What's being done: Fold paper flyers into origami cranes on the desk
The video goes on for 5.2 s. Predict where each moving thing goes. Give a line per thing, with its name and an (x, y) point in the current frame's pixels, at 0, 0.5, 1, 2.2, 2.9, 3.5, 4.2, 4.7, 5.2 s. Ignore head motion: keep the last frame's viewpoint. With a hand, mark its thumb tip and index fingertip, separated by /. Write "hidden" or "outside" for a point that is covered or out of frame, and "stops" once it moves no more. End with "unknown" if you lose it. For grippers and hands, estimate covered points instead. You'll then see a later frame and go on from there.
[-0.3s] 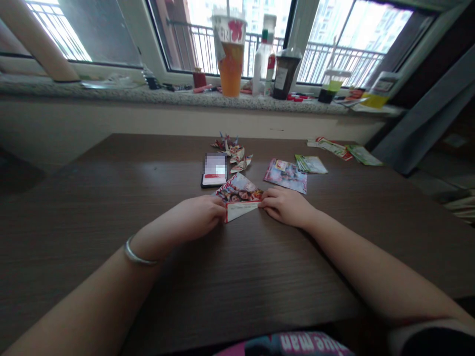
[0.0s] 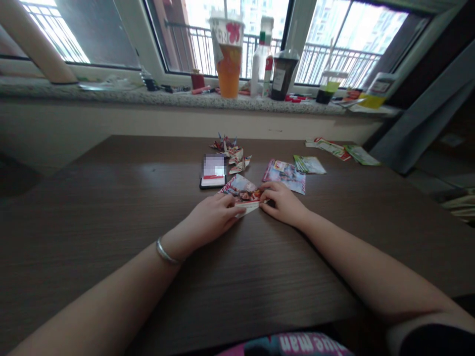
colorful origami flyer with cream and red reverse: (241, 194) (243, 193) (243, 194) (249, 202) (254, 215) (247, 206) (247, 204) (256, 199) (255, 201)
left hand: (239, 216)/(245, 211) (241, 217)/(246, 214) (239, 218)/(251, 213) (241, 221)/(245, 222) (246, 231)/(251, 232) (240, 216)/(244, 216) (242, 221)/(247, 209) (240, 218)/(244, 212) (240, 223)/(245, 215)
right hand: (261, 205)/(261, 204) (269, 199)/(267, 186) (267, 199)/(268, 184) (277, 191)/(268, 180) (269, 197)/(260, 196) (265, 205)/(257, 206) (262, 215)/(255, 213) (258, 223)/(252, 221) (268, 217)/(263, 218)

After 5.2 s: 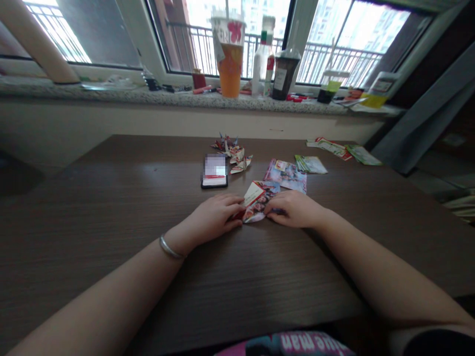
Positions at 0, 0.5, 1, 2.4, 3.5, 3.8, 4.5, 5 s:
colorful origami flyer with cream and red reverse: (258, 200) (263, 203) (267, 202) (268, 202) (266, 199) stops
left hand: (242, 221)/(247, 214) (242, 217)/(251, 215) (246, 230)/(256, 206) (247, 229)/(259, 219) (247, 230)/(260, 218) (247, 226)/(259, 217) (249, 222)/(255, 219) (245, 222)/(255, 219)
right hand: (270, 216)/(265, 216) (267, 210)/(270, 216) (268, 201)/(274, 206) (271, 197)/(274, 198) (262, 210)/(265, 209) stops

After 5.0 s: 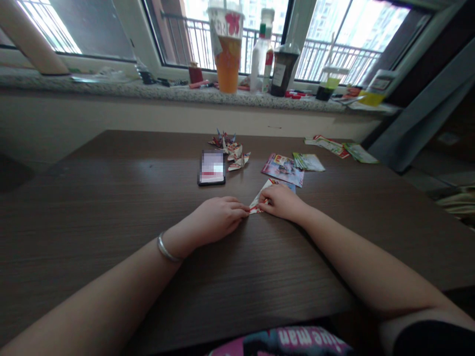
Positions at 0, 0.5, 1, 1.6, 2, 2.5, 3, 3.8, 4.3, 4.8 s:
colorful origami flyer with cream and red reverse: (262, 196) (262, 196) (262, 196) (260, 196) (257, 197) (257, 197) (257, 198) (252, 198) (242, 195) (245, 197)
left hand: (242, 219)/(252, 216) (239, 218)/(248, 220) (242, 221)/(255, 214) (244, 224)/(253, 215) (242, 224)/(250, 219) (244, 223)/(251, 219) (240, 222)/(244, 224) (242, 220)/(247, 216) (244, 219)/(243, 217) (245, 221)/(243, 212)
right hand: (258, 206)/(262, 206) (259, 207)/(262, 207) (257, 206)/(261, 207) (256, 207)/(262, 205) (255, 208)/(260, 205) (255, 207)/(259, 204) (255, 207)/(259, 204) (252, 206)/(253, 192) (254, 201)/(255, 177) (255, 195)/(259, 188)

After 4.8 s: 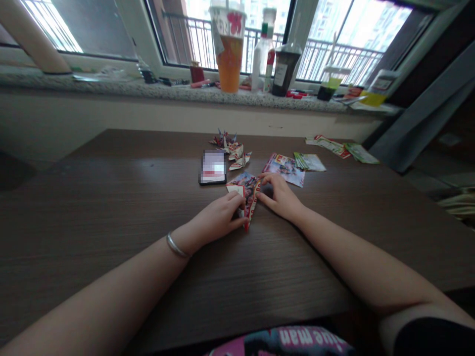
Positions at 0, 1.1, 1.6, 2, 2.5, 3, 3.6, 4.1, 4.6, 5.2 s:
colorful origami flyer with cream and red reverse: (247, 196) (245, 195) (245, 195) (244, 194) (245, 195) (245, 195) (245, 194) (244, 195) (244, 195) (238, 199)
left hand: (247, 220)/(246, 211) (249, 220)/(253, 201) (248, 218)/(249, 199) (249, 220)/(248, 198) (251, 222)/(248, 196) (251, 224)/(248, 196) (251, 224)/(252, 199) (251, 225)/(251, 200) (250, 225)/(250, 200) (250, 225)/(248, 206)
right hand: (257, 195)/(261, 188) (253, 201)/(250, 187) (253, 210)/(254, 204) (250, 217)/(251, 199) (250, 218)/(251, 193) (252, 207)/(255, 186) (258, 195)/(260, 182) (259, 190)/(261, 181) (258, 185)/(261, 179) (269, 182)/(270, 174)

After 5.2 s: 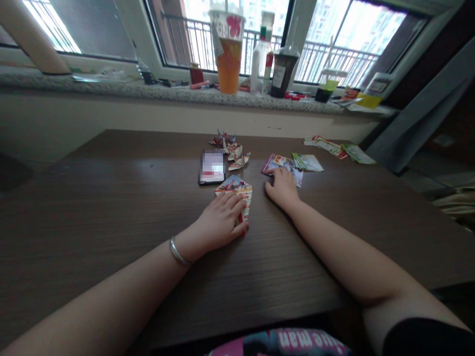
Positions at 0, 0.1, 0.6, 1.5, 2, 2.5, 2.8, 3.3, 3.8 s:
colorful origami flyer with cream and red reverse: (237, 198) (236, 200) (236, 203) (241, 215) (242, 216) (246, 216) (247, 218) (251, 221) (251, 226)
left hand: (249, 222)/(248, 204) (248, 223)/(246, 208) (249, 236)/(245, 200) (243, 231)/(249, 208) (249, 243)/(241, 221) (247, 243)/(242, 219) (245, 245)/(246, 219) (243, 246)/(241, 200) (229, 203)/(223, 182)
right hand: (268, 181)/(268, 174) (268, 183)/(269, 175) (260, 189)/(257, 177) (251, 232)/(248, 199) (254, 233)/(250, 193) (253, 231)/(251, 193) (272, 199)/(261, 199) (272, 229)/(265, 215) (268, 238)/(255, 214)

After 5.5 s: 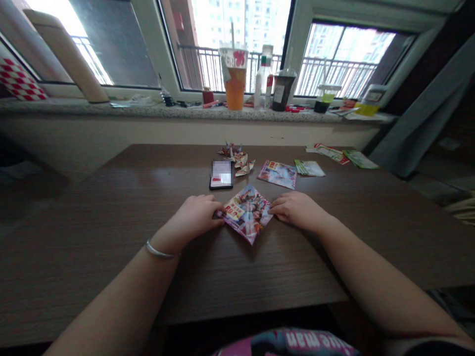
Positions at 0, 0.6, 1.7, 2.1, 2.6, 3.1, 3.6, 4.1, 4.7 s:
colorful origami flyer with cream and red reverse: (249, 213) (253, 208) (255, 210) (254, 208) (260, 207) (255, 207) (255, 203) (252, 201) (251, 203)
left hand: (225, 220)/(224, 215) (234, 213)/(225, 217) (233, 215)/(234, 212) (237, 211)/(243, 201) (244, 215)/(251, 218) (250, 232)/(261, 229) (252, 232)/(259, 224) (255, 230)/(255, 228) (252, 223)/(246, 226)
right hand: (275, 214)/(269, 219) (277, 213)/(277, 216) (279, 220)/(276, 213) (277, 214)/(272, 210) (276, 218)/(273, 220) (272, 222)/(269, 224) (270, 219)/(269, 221) (267, 224)/(265, 226) (267, 225)/(263, 225)

